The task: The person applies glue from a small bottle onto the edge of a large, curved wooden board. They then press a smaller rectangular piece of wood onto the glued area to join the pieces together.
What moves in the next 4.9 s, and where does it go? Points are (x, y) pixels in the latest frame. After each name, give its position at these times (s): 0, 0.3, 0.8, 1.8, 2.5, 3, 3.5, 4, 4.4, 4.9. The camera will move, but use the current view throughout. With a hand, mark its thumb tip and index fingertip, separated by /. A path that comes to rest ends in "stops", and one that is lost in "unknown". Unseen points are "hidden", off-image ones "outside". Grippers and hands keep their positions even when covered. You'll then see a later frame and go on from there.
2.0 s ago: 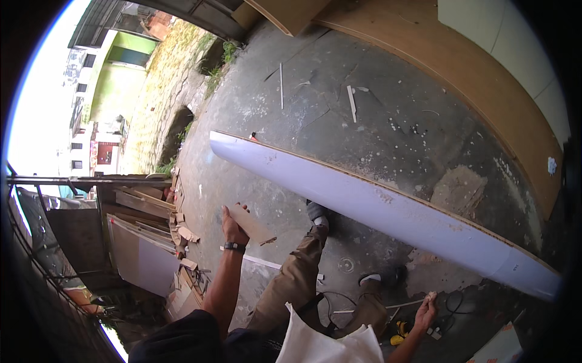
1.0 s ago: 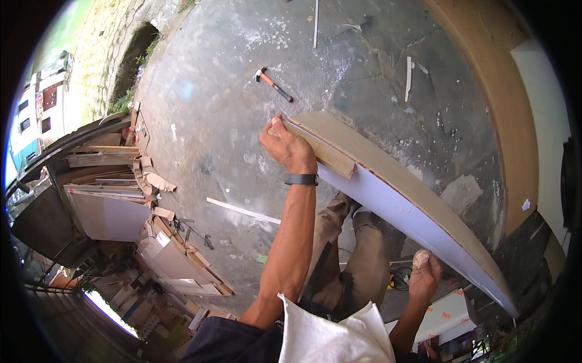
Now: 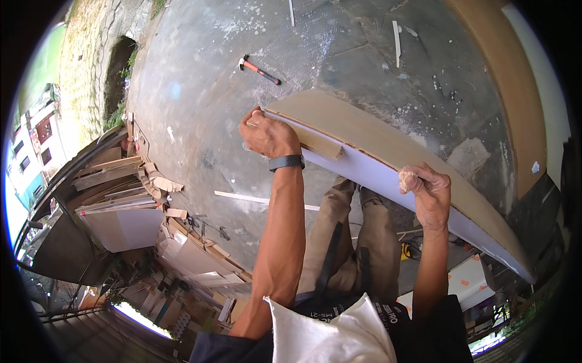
small rectangular wood piece: (309, 139) (301, 142) (292, 143) (300, 147) (300, 146) stops
clump of sawdust: (408, 180) (342, 125) hidden hidden hidden hidden hidden hidden hidden hidden
right hand: (407, 178)/(403, 169) (337, 125)/(335, 118) (323, 144)/(318, 141) (299, 128)/(292, 127) (296, 126)/(270, 107) (267, 116)/(249, 100) (261, 114)/(257, 106) (303, 129)/(289, 121) (289, 123)/(281, 119) (281, 123)/(270, 120)

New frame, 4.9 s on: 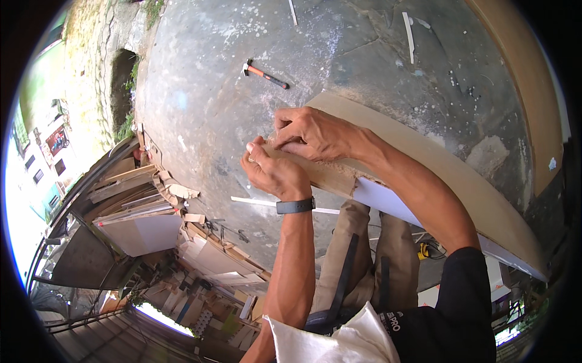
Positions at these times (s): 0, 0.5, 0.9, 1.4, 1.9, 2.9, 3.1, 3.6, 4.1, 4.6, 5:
small rectangular wood piece: (312, 170) (311, 172) (309, 173) (310, 169) (312, 169) (309, 172) (312, 173) (310, 174) (304, 177) (300, 175) (239, 140)
left hand: (245, 146)/(262, 141) (243, 147)/(260, 141) (244, 147)/(259, 141) (243, 145)/(258, 140) (245, 145)/(258, 140) (253, 150)/(258, 142) (254, 148)/(258, 140) (256, 152)/(255, 144) (251, 151)/(250, 140) (247, 149)/(246, 137) (211, 129)/(213, 118)
right hand: (288, 152)/(276, 149) (298, 156)/(288, 151) (337, 169)/(323, 168) (358, 176)/(348, 174) (368, 182)/(356, 176) (318, 163)/(300, 158) (275, 142)/(265, 135) (415, 121)/(410, 110) (441, 181)/(443, 164) (433, 259)/(420, 261) (413, 231)/(415, 227)

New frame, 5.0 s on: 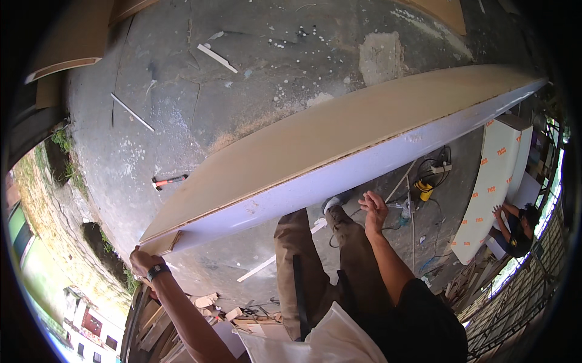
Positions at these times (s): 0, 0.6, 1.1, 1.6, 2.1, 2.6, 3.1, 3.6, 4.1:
small rectangular wood piece: (159, 245) (123, 245) (132, 234) (182, 222) (185, 233) (181, 239) (166, 245) (161, 247) (160, 247)
small white glue bottle: hidden hidden hidden (367, 211) (191, 193) (145, 220) (149, 236) (150, 239) (150, 241)
left hand: (135, 251)/(135, 243) (106, 240)/(116, 233) (116, 242)/(119, 243) (144, 242)/(148, 239) (148, 246)/(148, 239) (148, 249)/(150, 243) (140, 252)/(150, 242) stops
right hand: (366, 196)/(367, 190) (345, 151)/(352, 140) (334, 149)/(339, 141) (360, 215)/(362, 204) (193, 210)/(184, 186) (150, 225)/(143, 215) (155, 236)/(143, 231) (158, 238)/(143, 233) (159, 239)/(144, 234)

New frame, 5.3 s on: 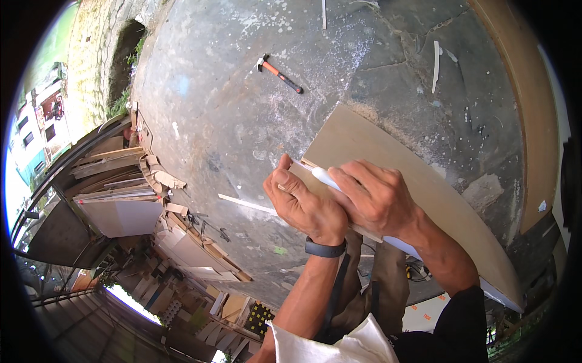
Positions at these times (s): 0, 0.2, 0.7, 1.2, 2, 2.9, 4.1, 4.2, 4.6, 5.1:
small white glue bottle: (328, 180) (333, 182) (334, 183) (340, 186) (343, 186) (349, 192) (360, 198) (360, 198) (355, 196) (373, 206)
right hand: (341, 193)/(337, 171) (345, 195)/(342, 174) (347, 196)/(343, 174) (353, 200)/(350, 178) (357, 197)/(353, 178) (364, 201)/(360, 184) (375, 207)/(371, 191) (374, 207)/(370, 191) (370, 207)/(367, 189) (384, 212)/(383, 197)

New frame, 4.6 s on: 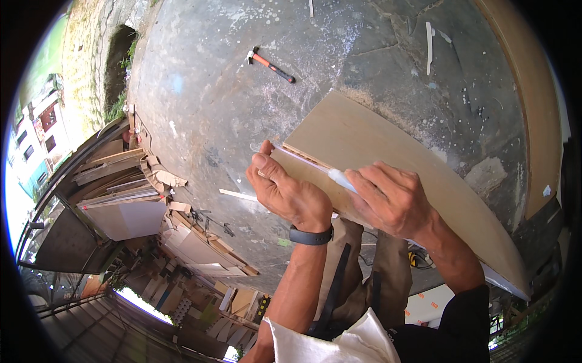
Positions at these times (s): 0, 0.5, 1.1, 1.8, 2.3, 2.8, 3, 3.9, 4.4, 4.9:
small white glue bottle: (343, 181) (363, 190) (357, 189) (352, 186) (375, 194) (368, 194) (368, 195) (377, 199) (371, 197) (392, 208)
right hand: (360, 191)/(354, 172) (376, 197)/(372, 180) (372, 199)/(368, 181) (369, 195)/(362, 178) (385, 201)/(383, 185) (381, 203)/(378, 187) (382, 204)/(379, 188) (388, 209)/(386, 192) (384, 208)/(382, 191) (399, 214)/(401, 201)

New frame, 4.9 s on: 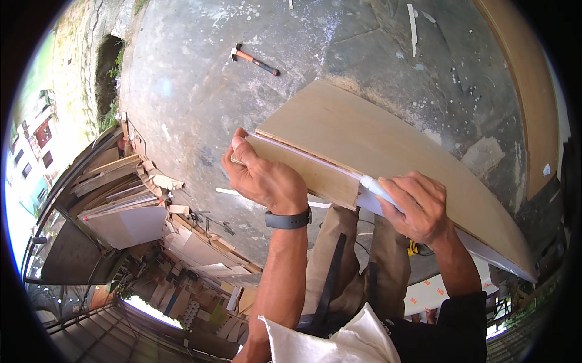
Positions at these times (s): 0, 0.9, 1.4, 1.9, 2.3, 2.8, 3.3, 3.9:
small white glue bottle: (377, 189) (388, 194) (379, 192) (388, 196) (389, 197) (415, 200) (490, 193) (482, 188)
right hand: (386, 195)/(386, 180) (394, 198)/(394, 184) (390, 199)/(388, 182) (394, 202)/(395, 187) (397, 202)/(397, 187) (417, 202)/(424, 190) (483, 192)/(490, 189) (476, 188)/(483, 187)

